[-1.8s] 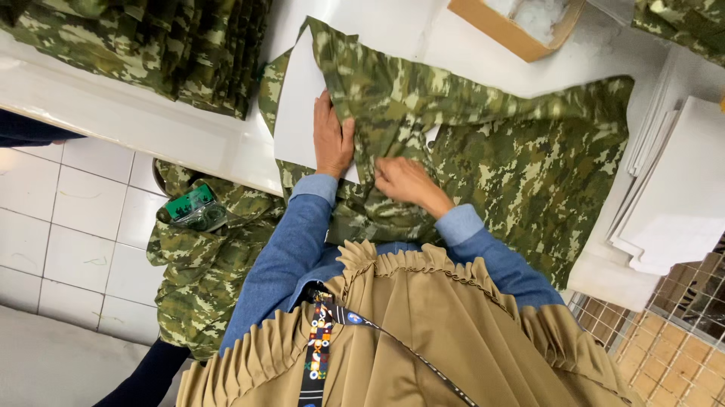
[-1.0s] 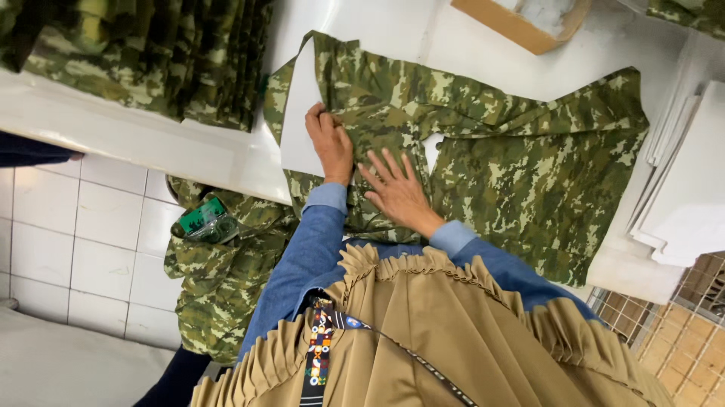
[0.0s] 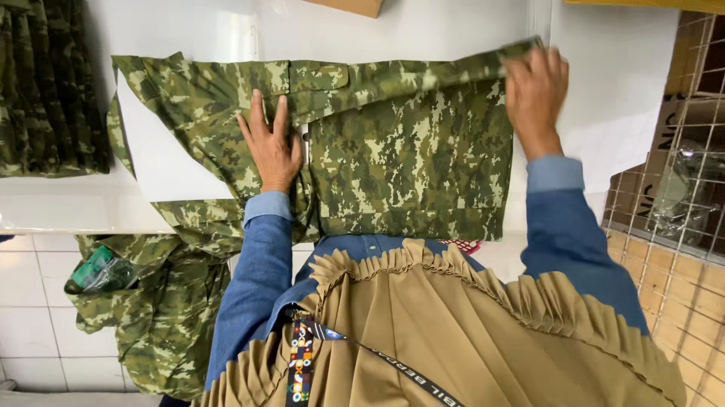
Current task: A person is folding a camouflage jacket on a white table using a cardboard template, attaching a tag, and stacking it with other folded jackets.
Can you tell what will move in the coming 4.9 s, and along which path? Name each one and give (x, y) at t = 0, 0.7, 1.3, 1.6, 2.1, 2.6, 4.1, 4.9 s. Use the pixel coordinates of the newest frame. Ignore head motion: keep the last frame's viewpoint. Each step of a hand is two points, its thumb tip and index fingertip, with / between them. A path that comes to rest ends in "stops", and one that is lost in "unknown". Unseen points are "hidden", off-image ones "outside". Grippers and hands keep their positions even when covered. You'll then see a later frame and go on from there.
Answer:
camouflage jacket: (328, 147) (327, 148) (335, 152) (332, 146) (329, 151) (333, 164) (337, 152) (312, 146)
left hand: (297, 130)/(285, 101) (286, 130)/(284, 133) (293, 130)/(284, 137) (292, 129)/(284, 137) (261, 175)/(240, 141) (259, 183)/(240, 148) (232, 166)/(219, 179) (213, 165)/(212, 181)
right hand: (509, 70)/(505, 60) (401, 131)/(410, 154) (454, 100)/(482, 73) (282, 119)/(277, 74) (282, 111)/(287, 63) (293, 272)/(297, 276) (391, 118)/(412, 88) (143, 122)/(116, 83)

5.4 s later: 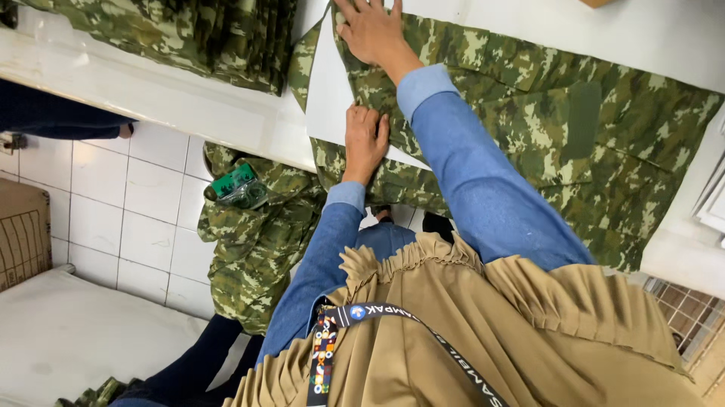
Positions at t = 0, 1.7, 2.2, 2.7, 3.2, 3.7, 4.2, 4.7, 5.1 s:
camouflage jacket: (493, 119) (484, 120) (493, 118) (507, 124) (498, 121) (501, 128) (505, 122) (500, 118) (499, 117)
left hand: (387, 117)/(379, 130) (347, 133)/(348, 125) (352, 139)/(357, 109) (462, 131)/(467, 125) (440, 125)/(451, 113) (460, 122)/(446, 119) (450, 117)/(451, 116) (445, 119)/(451, 103) (442, 118)/(456, 87)
right hand: (329, 27)/outside (548, 109)/(523, 106) (449, 128)/(467, 131) (567, 196)/(556, 171) (665, 156)/(678, 156) (675, 162)/(676, 177) (507, 167)/(518, 130) (636, 154)/(672, 131) (512, 156)/(511, 154)

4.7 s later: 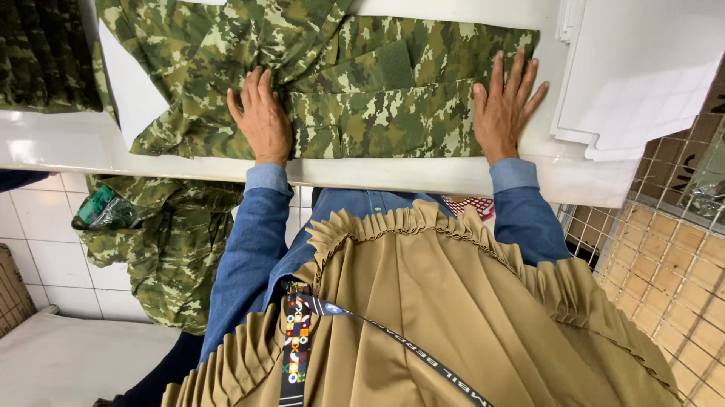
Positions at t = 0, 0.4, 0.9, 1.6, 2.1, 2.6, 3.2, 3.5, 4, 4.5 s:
camouflage jacket: (323, 85) (321, 85) (316, 80) (297, 74) (265, 75) (263, 69) (264, 73) (254, 65) (262, 65) (314, 85)
left hand: (271, 98)/(269, 81) (267, 98)/(262, 64) (272, 97)/(264, 68) (276, 103)/(260, 64) (163, 119)/(159, 120) (139, 94)/(149, 115) (141, 149)/(135, 152) (125, 110)/(125, 98) (151, 79)/(155, 96) (155, 86)/(151, 87)
right hand: (472, 90)/(496, 58) (342, 121)/(341, 120) (549, 292)/(563, 284) (190, 79)/(188, 50) (224, 21)/(216, 16) (148, 95)/(160, 74) (152, 91)/(160, 82) (134, 88)/(156, 85) (132, 77)/(145, 78) (289, 21)/outside

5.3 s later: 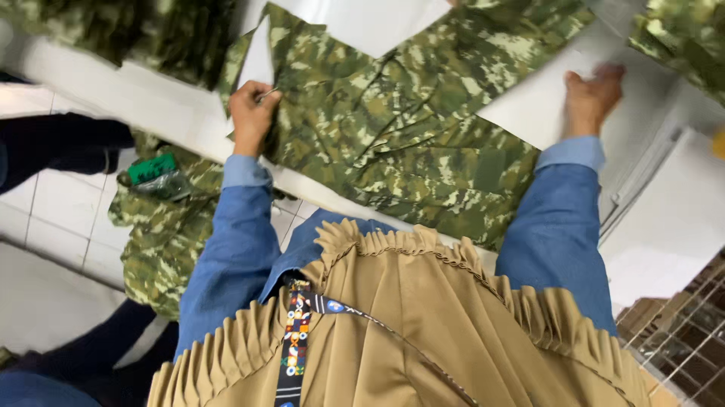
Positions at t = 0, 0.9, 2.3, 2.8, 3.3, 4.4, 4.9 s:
camouflage jacket: (391, 136) (359, 128) (388, 121) (374, 125) (361, 121) (414, 144) (418, 150)
small clear plastic clip: hidden hidden hidden (266, 92) (274, 90) (286, 90) (286, 90)
left hand: (280, 91)/(275, 89) (276, 102)/(275, 95) (281, 101)/(275, 96) (281, 103)/(273, 97) (277, 103)/(268, 97) (386, 174)/(382, 132) (383, 167)/(367, 154)
right hand: (562, 60)/(597, 55) (284, 103)/(290, 106) (282, 98)/(287, 96) (268, 87)/(273, 87) (283, 82)/(273, 86) (510, 2)/outside (535, 243)/(514, 237)

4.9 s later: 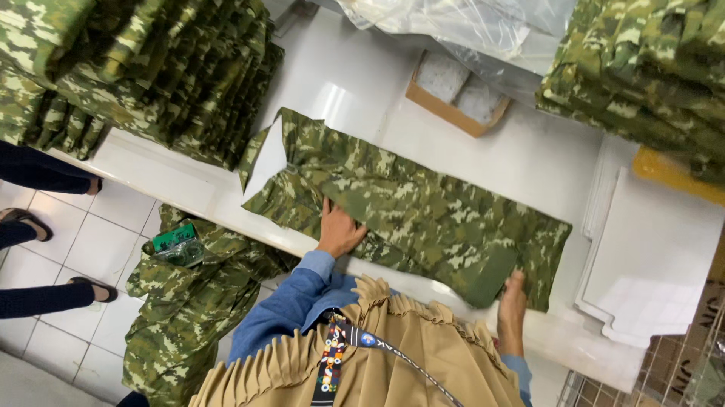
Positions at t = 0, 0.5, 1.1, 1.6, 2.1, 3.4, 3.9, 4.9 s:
camouflage jacket: (402, 209) (408, 207) (407, 210) (404, 207) (401, 204) (394, 213) (400, 211) (361, 177)
left hand: (374, 225)/(360, 217) (331, 189)/(344, 182) (335, 203)/(326, 196) (332, 207)/(311, 193) (443, 226)/(446, 198) (412, 248)/(419, 218) (393, 236)/(407, 218) (360, 244)/(358, 228)
right hand: (522, 282)/(506, 284) (534, 248)/(539, 251) (490, 249)/(516, 236) (481, 207)/(501, 199) (492, 257)/(490, 257) (525, 258)/(570, 261) (465, 217)/(464, 179) (437, 192)/(443, 215)

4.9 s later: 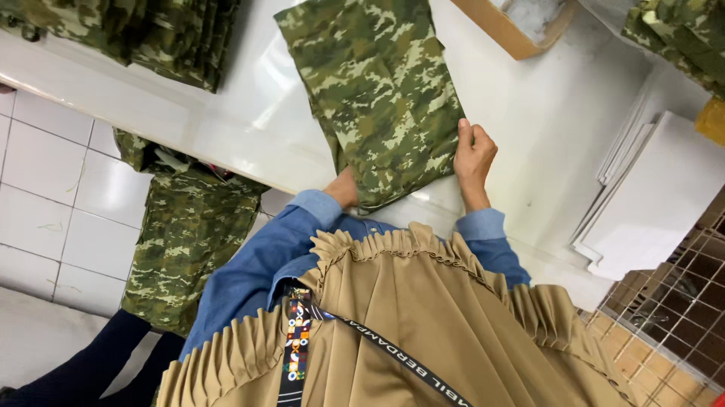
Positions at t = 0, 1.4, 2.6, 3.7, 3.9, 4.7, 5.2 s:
camouflage jacket: (374, 96) (415, 120) (412, 127) (420, 133) (418, 128) (411, 138) (414, 140)
white cardboard template: hidden hidden (368, 68) (426, 83) (425, 75) (446, 86) (464, 88)
left hand: (370, 178)/(367, 159) (351, 187)/(345, 193) (390, 110)/(381, 92) (452, 74)/(402, 95) (443, 71)/(398, 92) (377, 64)/(367, 70) (377, 83)/(382, 70)
right hand: (463, 121)/(466, 148) (417, 188)/(426, 155) (404, 95)/(408, 59) (420, 87)/(432, 103) (417, 81)/(436, 101) (377, 94)/(386, 68) (395, 78)/(398, 71)

